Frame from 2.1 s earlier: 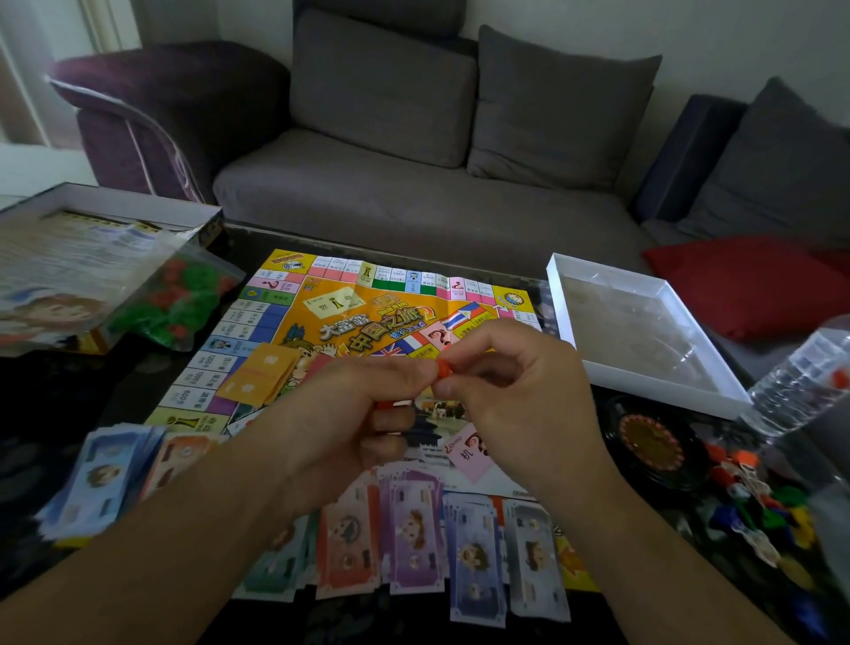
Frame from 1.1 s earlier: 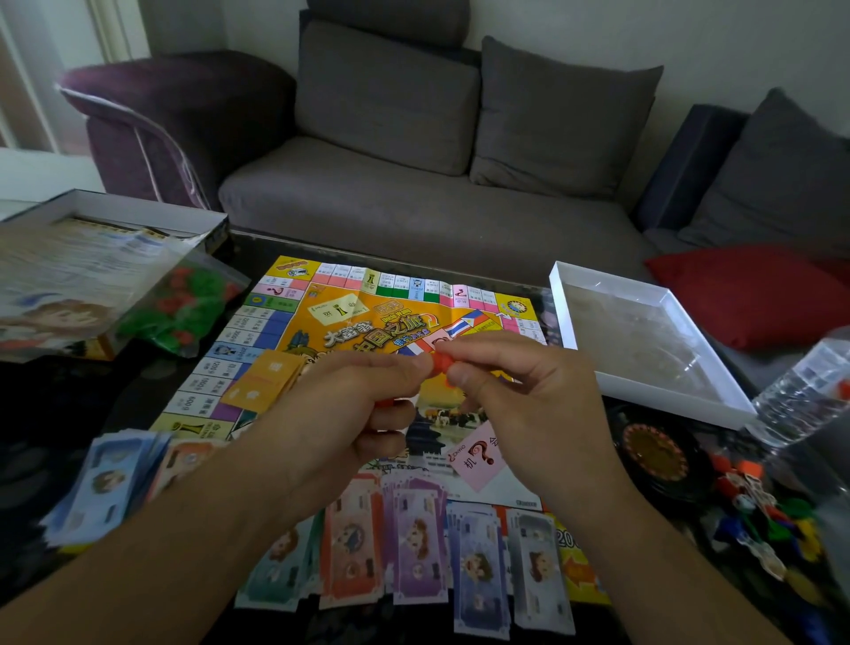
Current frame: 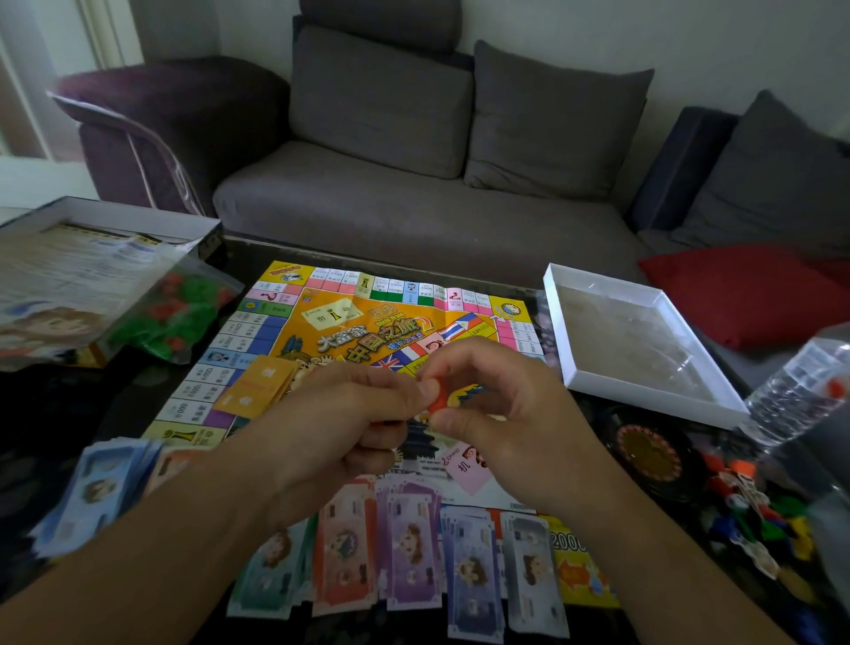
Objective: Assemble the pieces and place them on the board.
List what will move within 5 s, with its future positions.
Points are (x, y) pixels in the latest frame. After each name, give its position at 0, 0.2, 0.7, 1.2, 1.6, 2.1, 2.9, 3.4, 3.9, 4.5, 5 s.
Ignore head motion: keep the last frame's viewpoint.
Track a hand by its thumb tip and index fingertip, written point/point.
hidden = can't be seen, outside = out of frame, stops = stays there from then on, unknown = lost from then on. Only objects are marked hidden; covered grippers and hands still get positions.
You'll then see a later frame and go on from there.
stack of red plastic pieces: hidden hidden hidden hidden (395, 404) (419, 387) (413, 403) (389, 421) (381, 416) (371, 410) (405, 409)
small red plastic piece: (437, 396) (440, 386) (442, 378) (438, 383) (464, 347) (448, 381) (444, 403) hidden hidden hidden hidden
small red plastic piece: hidden hidden hidden hidden hidden hidden hidden hidden (446, 378) (440, 348) (437, 375)
left hand: (443, 399)/(433, 420) (441, 390)/(430, 412) (437, 393)/(438, 413) (438, 394)/(431, 414) (428, 391)/(459, 384) (423, 395)/(446, 394) (424, 412)/(454, 370) (421, 388)/(426, 422) (396, 378)/(402, 402) (405, 367)/(427, 388) (430, 391)/(440, 409)
right hand: (433, 415)/(426, 389) (434, 404)/(427, 383) (437, 396)/(431, 383) (438, 394)/(431, 379) (469, 362)/(455, 341) (457, 389)/(450, 375) (450, 412)/(443, 392) (454, 384)/(438, 381) (440, 384)/(431, 354) (450, 354)/(445, 352) (455, 369)/(436, 371)

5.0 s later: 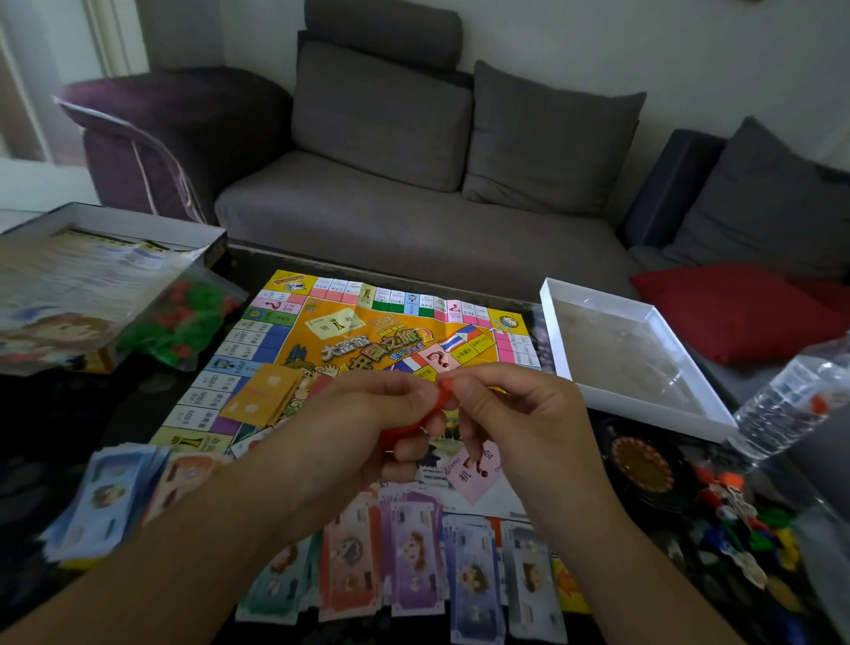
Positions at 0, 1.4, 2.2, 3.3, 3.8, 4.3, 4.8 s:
stack of red plastic pieces: (414, 419) (413, 429) (409, 417) (422, 418) (410, 395) (412, 406) (428, 416)
small red plastic piece: (445, 387) (441, 413) (443, 395) (448, 395) hidden hidden hidden
left hand: (438, 402)/(447, 419) (431, 409)/(439, 440) (431, 397)/(439, 432) (445, 402)/(454, 423) (429, 379)/(444, 398) (428, 379)/(447, 405) (432, 395)/(431, 389)
right hand: (462, 381)/(444, 383) (443, 420)/(445, 411) (458, 414)/(448, 387) (461, 399)/(454, 386) (446, 396)/(431, 358) (394, 449)/(419, 356) (414, 458)/(420, 359)

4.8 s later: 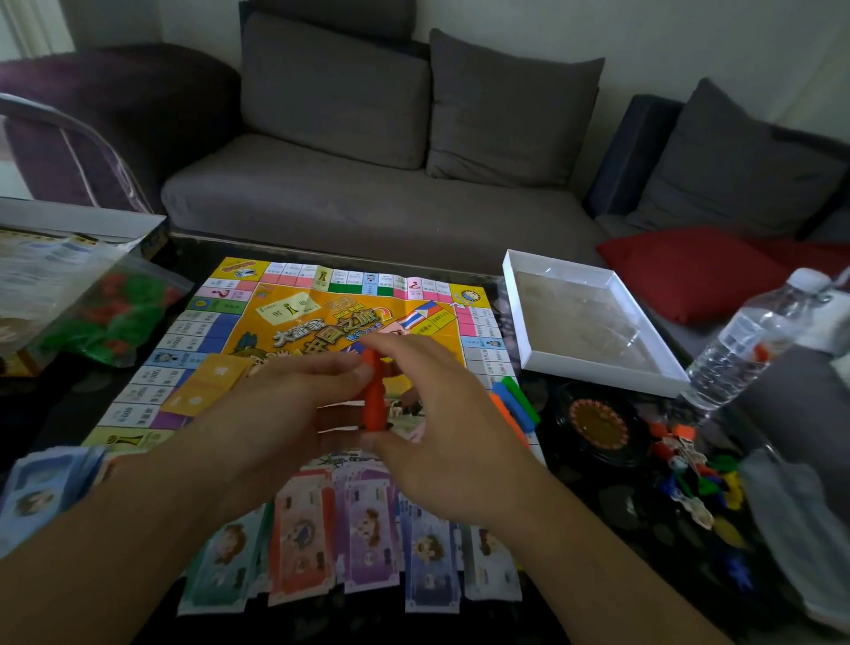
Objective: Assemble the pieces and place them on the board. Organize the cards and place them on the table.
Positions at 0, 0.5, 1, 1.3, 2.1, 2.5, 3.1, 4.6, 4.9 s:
stack of red plastic pieces: (375, 392) (420, 383) (495, 414) stops
character standee with blue base: hidden hidden hidden hidden hidden hidden (689, 505) (729, 523) (726, 519)
left hand: (372, 370)/(378, 366) (426, 392)/(440, 388) (426, 405)/(435, 396) (416, 401)/(426, 391) (402, 405)/(414, 396) (408, 414)/(417, 406) (635, 545)/(659, 537) (631, 504)/(636, 488) (641, 509)/(645, 488)
right hand: (357, 436)/(359, 335) (435, 405)/(440, 397) (513, 431)/(518, 425) (485, 427)/(525, 385) (490, 390)/(527, 383) (515, 424)/(519, 389) (716, 484)/(718, 484) (699, 487)/(699, 491) (678, 503)/(662, 479)

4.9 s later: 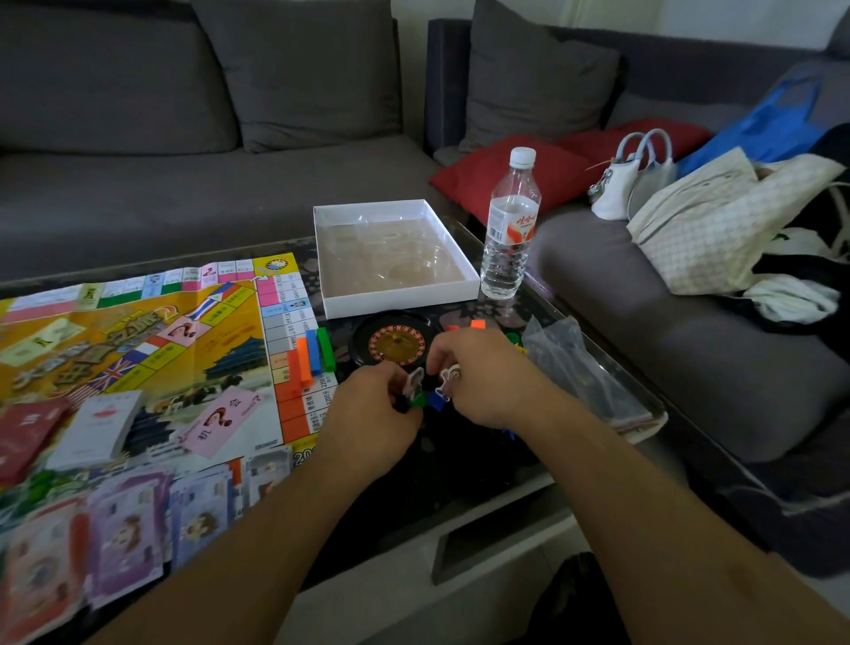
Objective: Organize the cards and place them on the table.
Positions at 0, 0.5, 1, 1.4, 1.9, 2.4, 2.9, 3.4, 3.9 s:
character standee with green base: (416, 388) (403, 390) (407, 388) (404, 406) (401, 400) (398, 393) (401, 401) (390, 394) (388, 397)
character standee with blue base: (444, 388) (436, 396) (405, 400) stops
character standee with orange base: (477, 327) (477, 327) (477, 327) (477, 327) (462, 333) (457, 381) (439, 387) (430, 394) (430, 394)
left hand: (420, 406)/(419, 387) (396, 402)/(402, 390) (402, 405)/(404, 372) (418, 412)/(408, 379) (405, 396)/(403, 385) (403, 393)/(415, 380) (423, 410)/(428, 399) (406, 403)/(407, 390) (408, 413)/(408, 381)
right hand: (451, 389)/(428, 374) (450, 401)/(418, 368) (527, 366)/(500, 363) (502, 347)/(501, 338) (487, 337)/(482, 336) (456, 375)/(455, 377) (441, 384)/(439, 384) (445, 405)/(435, 398) (512, 355)/(493, 341)

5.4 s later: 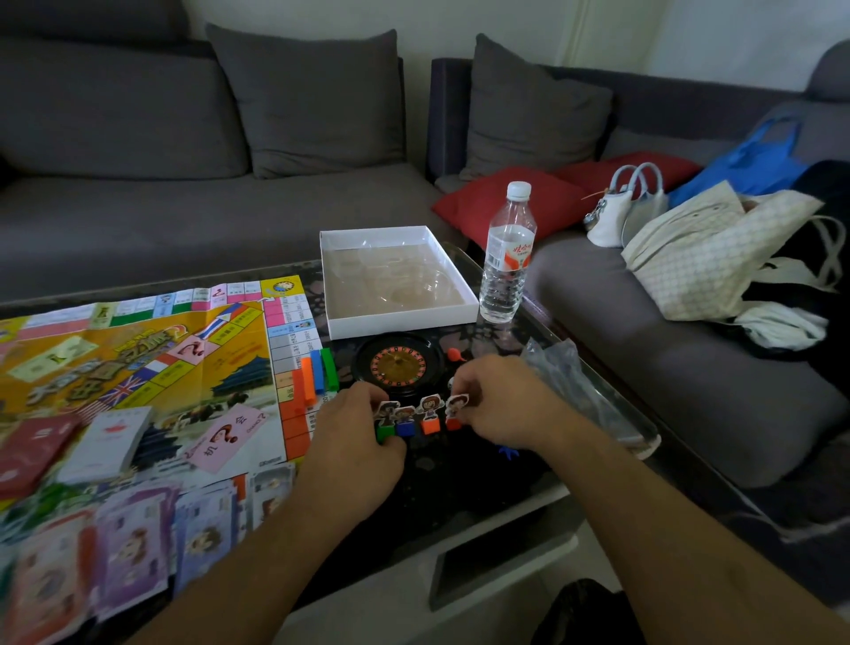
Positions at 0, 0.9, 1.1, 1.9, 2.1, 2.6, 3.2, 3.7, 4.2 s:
blue plastic airplane token: (509, 452) (439, 451) (424, 451) (418, 463) (415, 462) stops
rounded blue plastic token: hidden (508, 387) (506, 386) (502, 384) (476, 439) (429, 468) stops
yellow plastic token: hidden (514, 377) (514, 377) (514, 377) (514, 377) (512, 378) (509, 378) (488, 389) (451, 428)
left hand: (398, 438)/(395, 398) (444, 464)/(449, 430) (438, 458)/(433, 444) (426, 467)/(426, 450) (424, 469)/(423, 450) (429, 478)/(427, 440) (426, 479)/(424, 438) (415, 454)/(423, 424) (449, 431)/(463, 421)
right hand: (461, 414)/(457, 412) (421, 460)/(436, 437) (465, 405)/(475, 401) (508, 394)/(523, 404) (487, 441)/(484, 443) (502, 430)/(480, 427) (516, 386)/(512, 379) (492, 394)/(501, 403) (481, 429)/(479, 428)

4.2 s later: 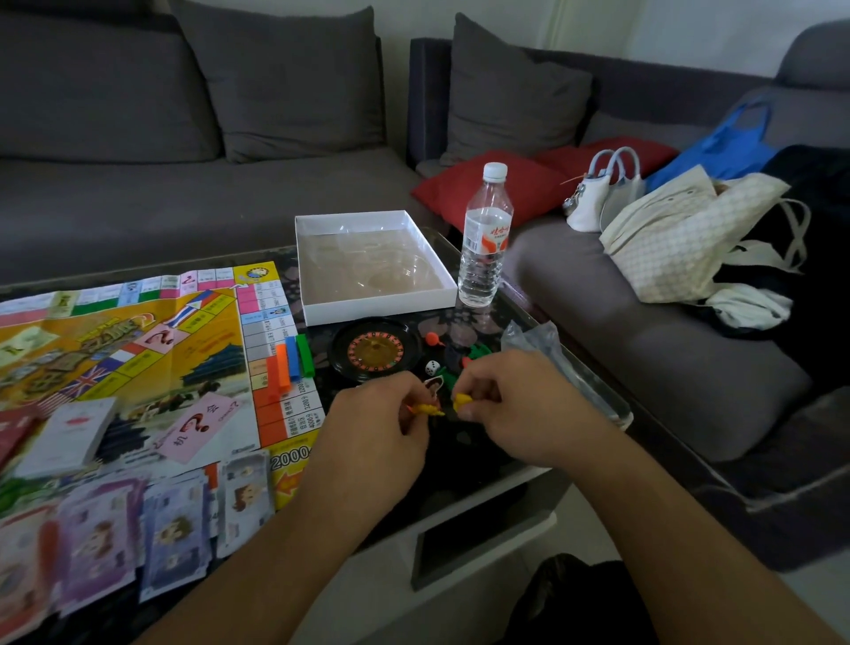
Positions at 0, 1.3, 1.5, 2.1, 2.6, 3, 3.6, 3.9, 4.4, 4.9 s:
yellow plastic token: (426, 410) (437, 446) stops
yellow plastic token: (461, 400) (464, 435) stops
red plastic token: hidden (450, 338) (434, 340) (372, 347) (359, 399) (348, 441) (347, 443) (347, 443) hidden hidden
red plastic token: (433, 339) (433, 339) (434, 338) (438, 333) (412, 369) (364, 429) (356, 461) (356, 461) hidden hidden
green plastic token: (479, 351) (479, 351) (479, 351) (479, 351) (479, 351) (479, 351) (479, 351) (479, 351) (478, 356) (404, 388)
left hand: (424, 413)/(438, 402) (438, 354)/(451, 319) (443, 337)/(451, 325) (396, 344)/(388, 345) (356, 407)/(339, 421) (340, 433)/(344, 435) (326, 444)/(336, 452) (327, 433)/(340, 443) (377, 413)/(388, 395) (416, 391)/(426, 379)
right hand: (458, 411)/(455, 410) (449, 338)/(458, 334) (434, 334)/(436, 328) (446, 333)/(450, 339) (419, 386)/(420, 378) (361, 438)/(358, 417) (373, 427)/(372, 428) (492, 370)/(474, 339) (471, 362)/(478, 352) (471, 362)/(462, 360)

